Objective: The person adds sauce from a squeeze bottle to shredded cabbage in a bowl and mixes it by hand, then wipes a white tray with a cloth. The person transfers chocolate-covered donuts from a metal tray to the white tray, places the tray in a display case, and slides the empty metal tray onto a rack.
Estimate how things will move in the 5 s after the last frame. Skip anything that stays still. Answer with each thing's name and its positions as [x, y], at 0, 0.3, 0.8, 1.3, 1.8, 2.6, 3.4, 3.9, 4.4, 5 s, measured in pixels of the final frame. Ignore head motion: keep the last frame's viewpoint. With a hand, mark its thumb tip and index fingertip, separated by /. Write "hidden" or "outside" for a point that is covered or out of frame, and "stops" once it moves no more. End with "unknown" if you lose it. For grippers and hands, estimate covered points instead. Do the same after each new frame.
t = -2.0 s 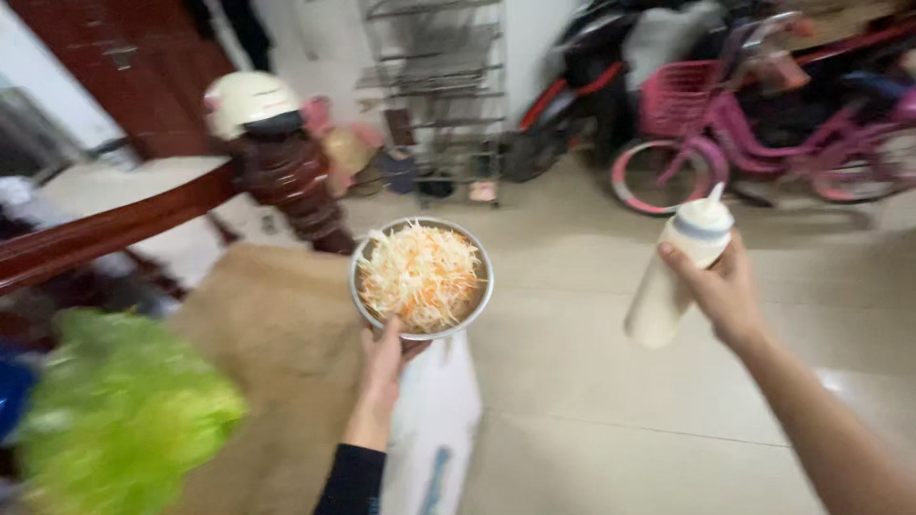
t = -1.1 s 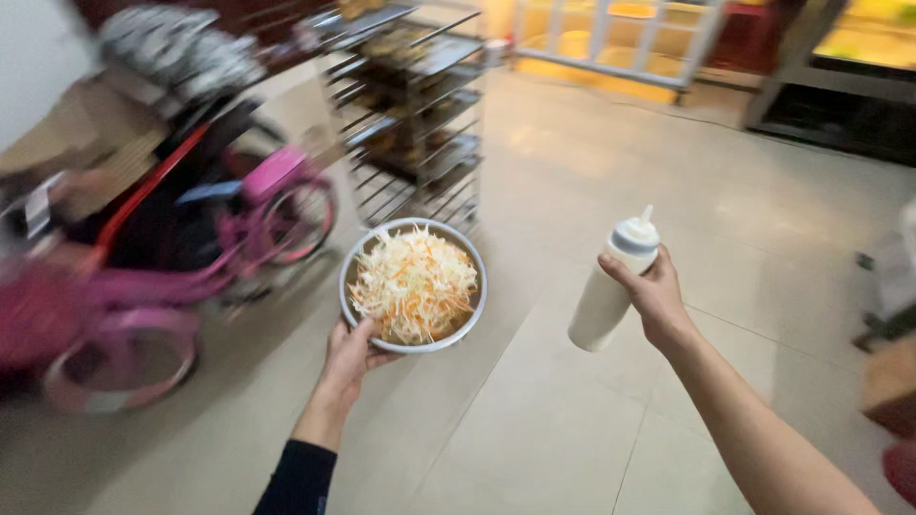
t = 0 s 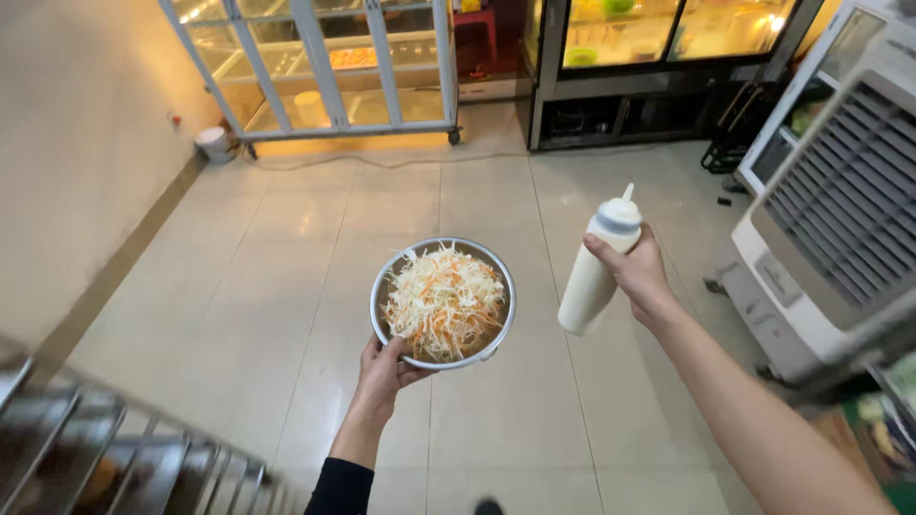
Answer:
metal bowl of shredded cabbage: [444, 303] [458, 216] [464, 131] [486, 55] outside outside outside outside outside [572, 15]
white sauce squeeze bottle: [598, 265] [599, 177] [564, 84] [555, 41] [543, 14] outside outside outside outside outside
left hand: [405, 341]/[403, 324] [427, 231]/[427, 226] [444, 123]/[442, 124] [467, 48]/[466, 52] outside/[488, 2] outside outside outside outside [571, 16]/[568, 17]
right hand: [589, 239]/[614, 222] [593, 158]/[614, 146] [556, 66]/[570, 61] [550, 31]/[563, 28] [538, 2]/[550, 0] outside outside outside outside outside

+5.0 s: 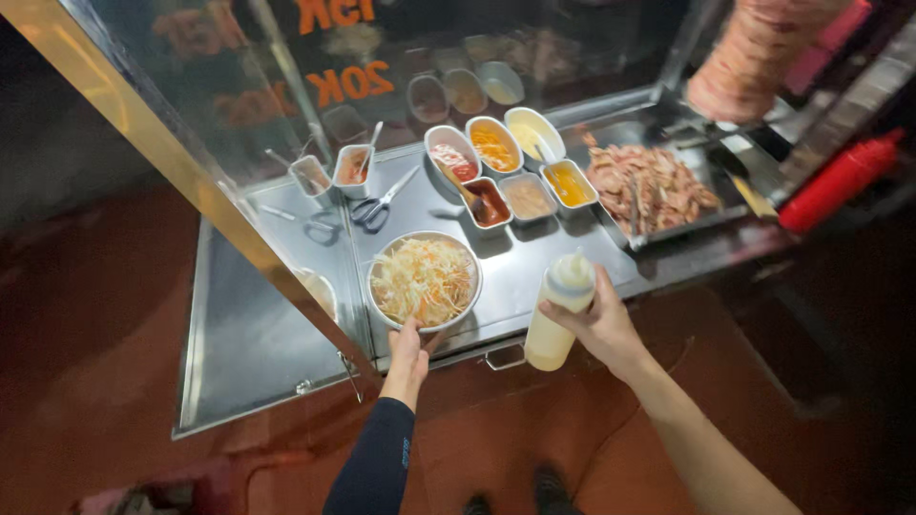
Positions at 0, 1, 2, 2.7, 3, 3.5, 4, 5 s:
metal bowl of shredded cabbage: [424, 282] outside outside outside outside outside outside hidden
white sauce squeeze bottle: [560, 312] [623, 360] [854, 357] [770, 289] [714, 284] [714, 284] hidden hidden
red squeeze bottle: [839, 183] [839, 183] [737, 319] [785, 320] [772, 319] [799, 357] hidden hidden
left hand: [419, 319]/[412, 302] [455, 406]/[468, 415] [773, 335]/[709, 315] [787, 341]/[749, 307] [765, 338]/[723, 310] [704, 422]/[662, 387] outside outside
right hand: [544, 300]/[561, 267] [606, 356]/[621, 313] [840, 337]/[830, 326] [752, 303]/[779, 264] [724, 341]/[720, 324] [625, 390]/[570, 424] outside outside

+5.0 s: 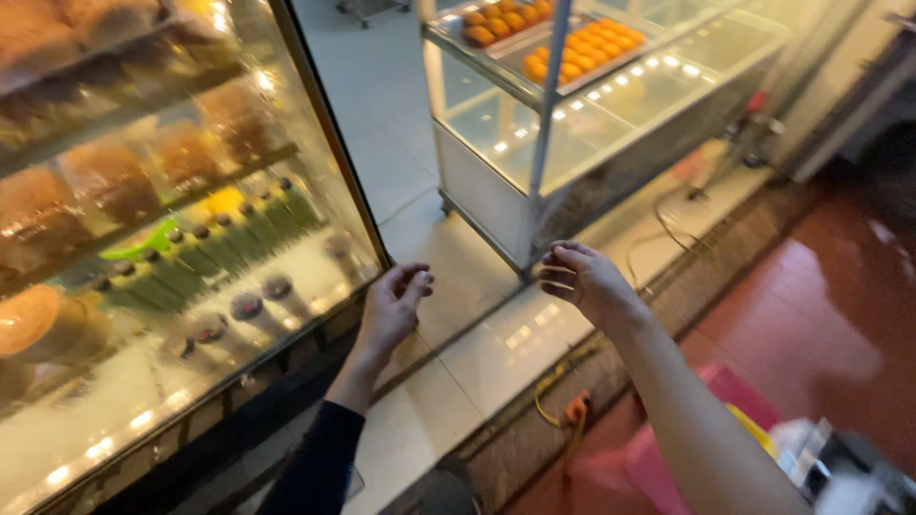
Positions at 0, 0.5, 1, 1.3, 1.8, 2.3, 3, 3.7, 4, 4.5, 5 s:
left hand: [425, 277]/[428, 270] [349, 161]/[356, 157] [280, 84]/[287, 87] [243, 17]/[253, 25] outside outside outside outside outside outside outside
right hand: [563, 250]/[556, 251] [395, 163]/[393, 169] [322, 99]/[319, 106] [285, 64]/[283, 70] outside outside outside outside outside outside outside

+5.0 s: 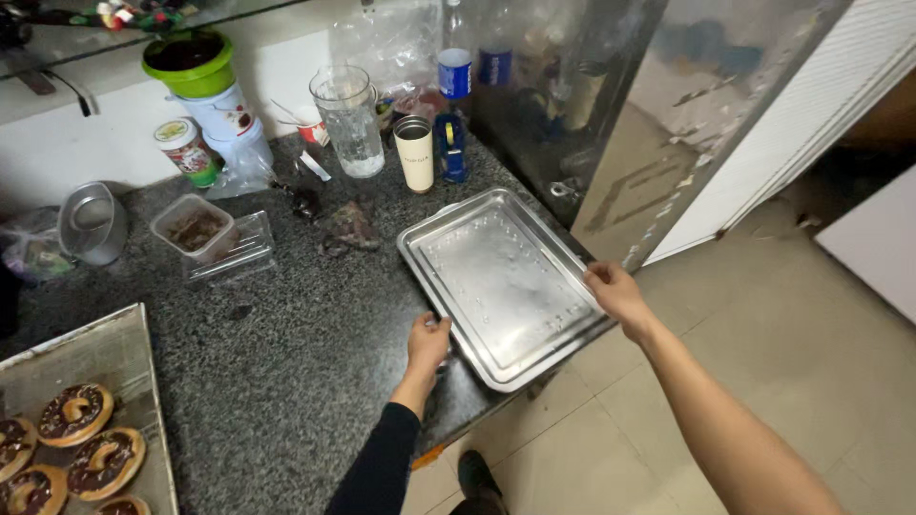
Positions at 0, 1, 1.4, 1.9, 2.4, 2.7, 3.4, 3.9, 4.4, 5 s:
shiny steel tray: [504, 286] [374, 333] [329, 378] [329, 383] [329, 383] [329, 383] hidden hidden hidden hidden
white floral tray: hidden [504, 267] [504, 267] [504, 267] [498, 272] [477, 275] [360, 368] [352, 367] [362, 372] [486, 296]
left hand: [448, 320]/[434, 317] [312, 400]/[298, 399] [271, 453]/[256, 451] [308, 388]/[271, 380] [451, 309]/[430, 305] [423, 322]/[404, 320] [308, 440]/[295, 439] [300, 436]/[280, 435] [298, 422]/[300, 423] [427, 321]/[422, 329]
right hand: [587, 273]/[591, 268] [436, 286]/[443, 285] [393, 333]/[395, 321] [420, 282]/[417, 275] [539, 239]/[548, 244] [522, 230]/[523, 244] [407, 319]/[417, 313] [401, 320]/[410, 312] [411, 330]/[411, 329] [537, 270]/[533, 272]

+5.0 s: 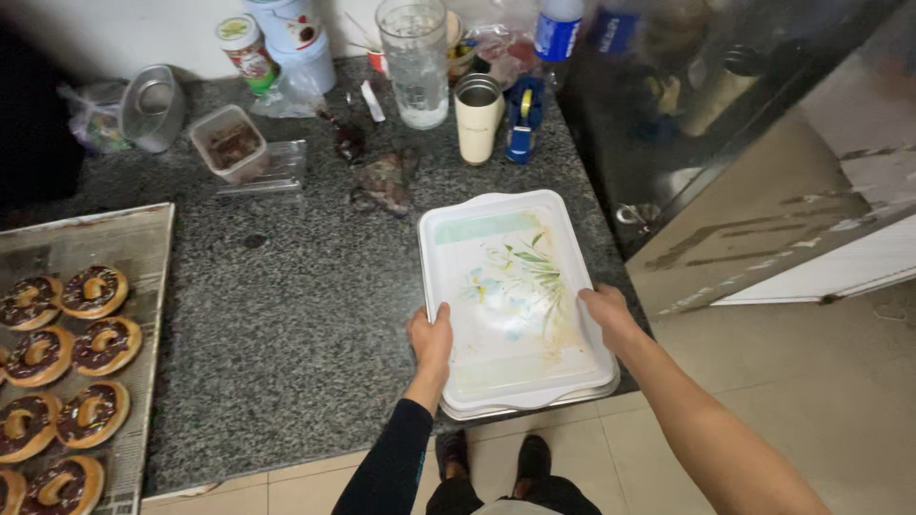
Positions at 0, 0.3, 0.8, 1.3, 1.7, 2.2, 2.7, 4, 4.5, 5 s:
white floral tray: [515, 300] [524, 289] [536, 282] [491, 237] [562, 203] [574, 259] [592, 264] [598, 317] [682, 367] [625, 330]
dark cloth: [384, 182] [384, 182] [384, 182] [385, 183] [386, 183] [387, 184] [395, 224] [628, 358] [554, 253] [701, 376]
left hand: [443, 307]/[437, 311] [453, 309]/[436, 301] [468, 302]/[458, 309] [447, 299]/[427, 284] [378, 280]/[379, 263] [411, 218]/[407, 161] [395, 187]/[391, 187] [653, 435]/[670, 374] [534, 290]/[565, 260] [704, 455]/[747, 389]
right hand: [582, 291]/[578, 289] [592, 282]/[596, 272] [596, 269]/[603, 266] [603, 252]/[564, 241] [666, 218]/[642, 210] [668, 278]/[661, 274] [695, 296]/[674, 274] [711, 382]/[662, 335] [821, 461]/[761, 389] [782, 412]/[722, 360]

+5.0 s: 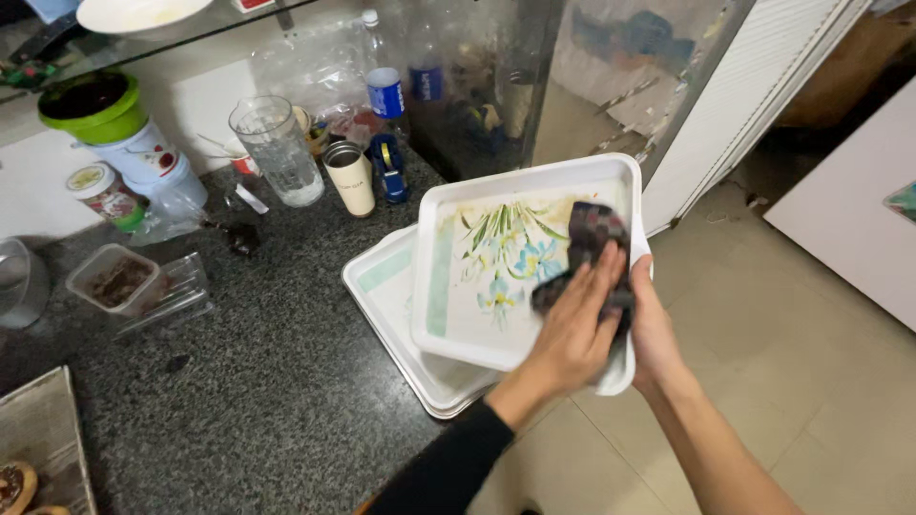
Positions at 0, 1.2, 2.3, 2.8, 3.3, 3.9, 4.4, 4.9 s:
white floral tray: [527, 269] [510, 289] [487, 249] [499, 256] [313, 356] [158, 469] outside outside
dark cloth: [587, 265] [567, 284] [395, 243] [329, 298] [278, 303] [214, 309] stops
left hand: [614, 313]/[608, 244] [591, 302]/[582, 234] [415, 235]/[394, 202] [329, 284]/[320, 250] [211, 426]/[185, 430] [170, 507]/[144, 514] outside outside
right hand: [646, 259]/[599, 254] [620, 283]/[583, 284] [589, 275]/[580, 252] [594, 265]/[584, 243] [408, 281]/[416, 266] [341, 380]/[359, 359] [239, 404]/[253, 378] outside

